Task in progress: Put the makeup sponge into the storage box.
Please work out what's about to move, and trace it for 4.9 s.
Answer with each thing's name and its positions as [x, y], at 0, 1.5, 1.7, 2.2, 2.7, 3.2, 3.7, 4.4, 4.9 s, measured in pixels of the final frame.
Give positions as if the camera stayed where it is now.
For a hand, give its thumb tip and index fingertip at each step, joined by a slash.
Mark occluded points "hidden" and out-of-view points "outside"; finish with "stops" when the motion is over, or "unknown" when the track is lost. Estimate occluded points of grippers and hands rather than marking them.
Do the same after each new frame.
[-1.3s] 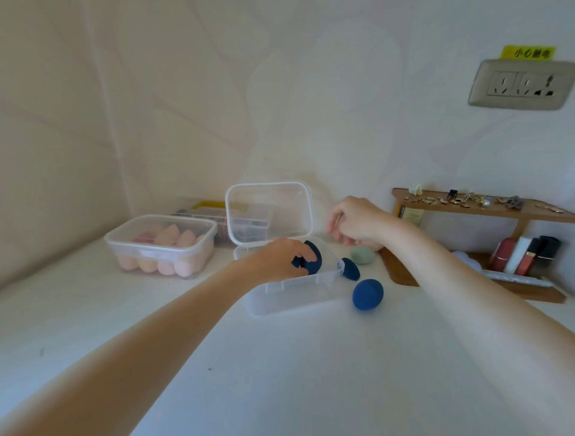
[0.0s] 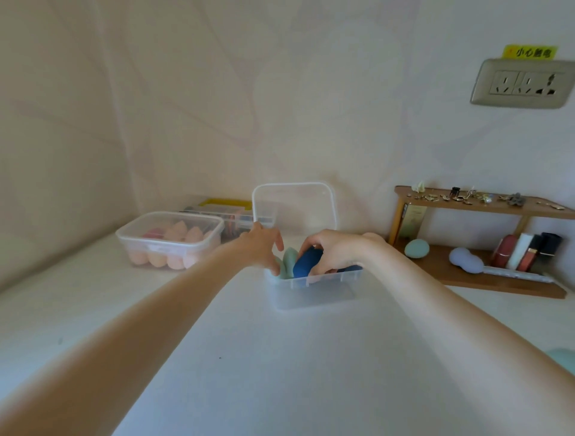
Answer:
dark blue makeup sponge: [307, 263] [281, 280] [281, 281] [283, 283] [282, 283] stops
dark blue makeup sponge: hidden hidden [355, 216] [313, 261] [294, 273] [297, 276] hidden hidden [297, 276]
pale green makeup sponge: [364, 248] [364, 248] [364, 248] [364, 248] [364, 248] [365, 250] [337, 216] [316, 279] [314, 280]
left hand: [278, 270]/[280, 244] [284, 268]/[272, 262] [283, 269]/[279, 253] [282, 269]/[274, 258] [286, 267]/[282, 248] [305, 272]/[305, 266] [305, 271]/[306, 268] [303, 271]/[295, 272] [318, 266]/[312, 252]
right hand: [304, 281]/[297, 257] [354, 261]/[354, 254] [347, 219]/[352, 206] [310, 266]/[310, 252] [302, 279]/[308, 281] [363, 242]/[359, 245] [347, 225]/[327, 214] [317, 286]/[308, 286] [314, 280]/[310, 266]

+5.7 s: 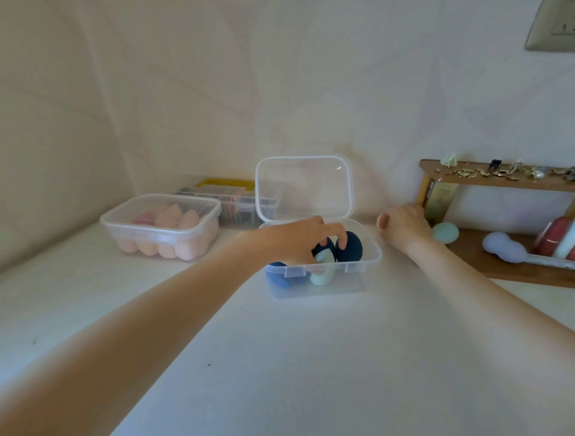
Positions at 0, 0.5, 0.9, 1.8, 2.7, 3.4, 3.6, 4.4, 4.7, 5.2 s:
clear storage box with hinged lid: [320, 265] [320, 265] [320, 265] [320, 265] [346, 267] [347, 267] [346, 268] [345, 261] [340, 261] [349, 262]
dark blue makeup sponge: [279, 274] [279, 274] [279, 274] [279, 274] [279, 274] [312, 273] [309, 269] hidden hidden [313, 251]
pale green makeup sponge: [322, 268] [320, 265] [321, 266] [362, 273] stops
peach makeup sponge: [384, 223] [348, 248] [346, 266] [389, 272] stops
mint green makeup sponge: [445, 234] [445, 234] [445, 234] hidden [326, 246] [340, 245] [331, 255] [316, 274] stops
left hand: [325, 266]/[342, 244] [322, 263]/[326, 249] [324, 263]/[324, 257] [369, 264]/[361, 247] [317, 261]/[311, 248] [339, 243]/[326, 240] [319, 255]/[309, 250] [306, 257]/[306, 255] [305, 251]/[303, 252] [318, 224]/[327, 222]
right hand: [390, 220]/[388, 230] [353, 258]/[337, 247] [349, 266]/[337, 261] [444, 245]/[419, 230] [316, 233]/[312, 239] [321, 230]/[316, 240] [315, 240]/[321, 249] [316, 272]/[321, 263] [304, 284]/[304, 270] [330, 241]/[325, 243]

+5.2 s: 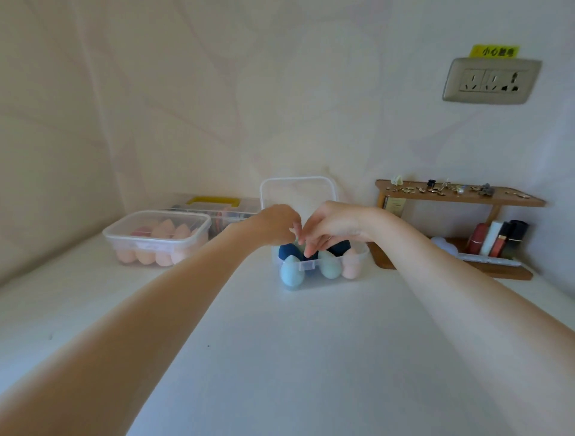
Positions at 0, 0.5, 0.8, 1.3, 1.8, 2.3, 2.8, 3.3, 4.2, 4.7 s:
mint green makeup sponge: hidden [521, 339] [427, 280] [321, 247] [314, 276] [309, 278] stops
lavender gourd-shaped makeup sponge: [444, 245] [444, 245] [444, 245] [444, 245] [444, 245] [420, 236] [395, 225] [367, 214] [333, 251] [330, 268]
left hand: [294, 231]/[302, 230] [427, 290]/[432, 292] [408, 275]/[411, 277] [298, 248]/[308, 254] [291, 255]/[304, 261] [320, 221]/[331, 225] [351, 233]/[361, 241] [326, 249]/[330, 250] [329, 259]/[323, 251] [323, 261]/[318, 257]
right hand: [304, 244]/[300, 246] [483, 332]/[475, 309] [414, 289]/[413, 271] [323, 244]/[312, 240] [304, 272]/[309, 267] [340, 221]/[337, 222] [430, 255]/[431, 247] [368, 203]/[359, 206] [332, 243]/[317, 247] [332, 270]/[325, 265]

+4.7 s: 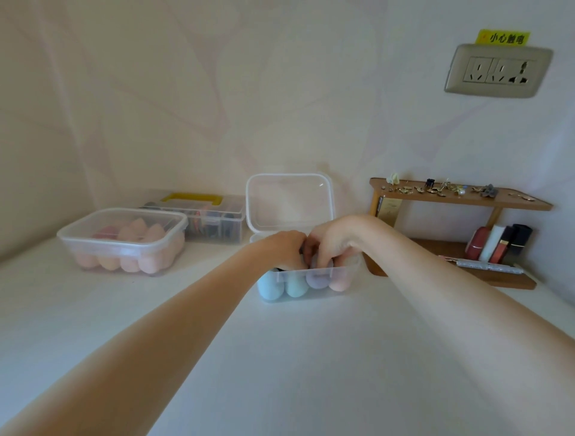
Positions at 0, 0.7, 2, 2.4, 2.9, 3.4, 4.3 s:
clear storage box with hinged lid: [305, 270] [305, 270] [305, 270] [305, 270] [299, 289] [300, 297] [287, 290]
mint green makeup sponge: [271, 285] [271, 285] [271, 285] [271, 285] [271, 285] [271, 285] [251, 316]
mint green makeup sponge: [296, 284] [296, 284] [296, 284] [296, 284] [296, 284] [296, 284] [282, 307]
lavender gourd-shaped makeup sponge: [318, 275] [321, 283] [318, 283] [315, 292] [315, 292] [315, 292] [308, 297]
left hand: [310, 268]/[305, 263] [301, 282]/[297, 271] [278, 246]/[288, 242] [249, 210]/[246, 201] [235, 173]/[263, 204] [277, 299]/[274, 284] [278, 305]/[268, 271]
right hand: [320, 279]/[312, 273] [302, 269]/[301, 259] [304, 267]/[306, 266] [345, 206]/[345, 202] [353, 175]/[334, 207] [324, 295]/[314, 271] [322, 305]/[310, 272]

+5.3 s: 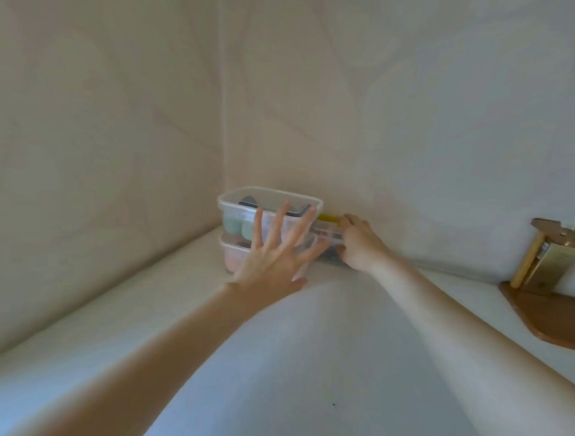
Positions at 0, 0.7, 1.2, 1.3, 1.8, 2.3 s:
clear storage box with hinged lid: [269, 216] [267, 216] [263, 216] [256, 210] [243, 193] [244, 196]
clear box of pink sponges: [262, 254] [263, 255] [261, 256] [254, 248] [244, 226] [243, 228]
clear case with yellow handle: [329, 239] [379, 250] [386, 259] [386, 259] [386, 259] [377, 254]
peach makeup sponge: [488, 341] [488, 341] [288, 227] [278, 221] [261, 203] [262, 205]
mint green makeup sponge: [233, 221] [231, 220] [227, 219] [222, 212] [214, 195] [215, 198]
mint green makeup sponge: [250, 227] [247, 227] [245, 223] [238, 216] [227, 199] [228, 203]
lavender gourd-shaped makeup sponge: hidden hidden [265, 229] [256, 221] [242, 204] [243, 206]
left hand: [290, 280]/[319, 236] [279, 271]/[304, 239] [274, 261]/[249, 233] [268, 252]/[242, 226] [253, 233]/[227, 214] [348, 272]/[357, 238]
right hand: [336, 243]/[338, 224] [397, 255]/[398, 232] [290, 257]/[294, 240] [284, 254]/[283, 238] [255, 234]/[261, 219] [394, 249]/[397, 237]

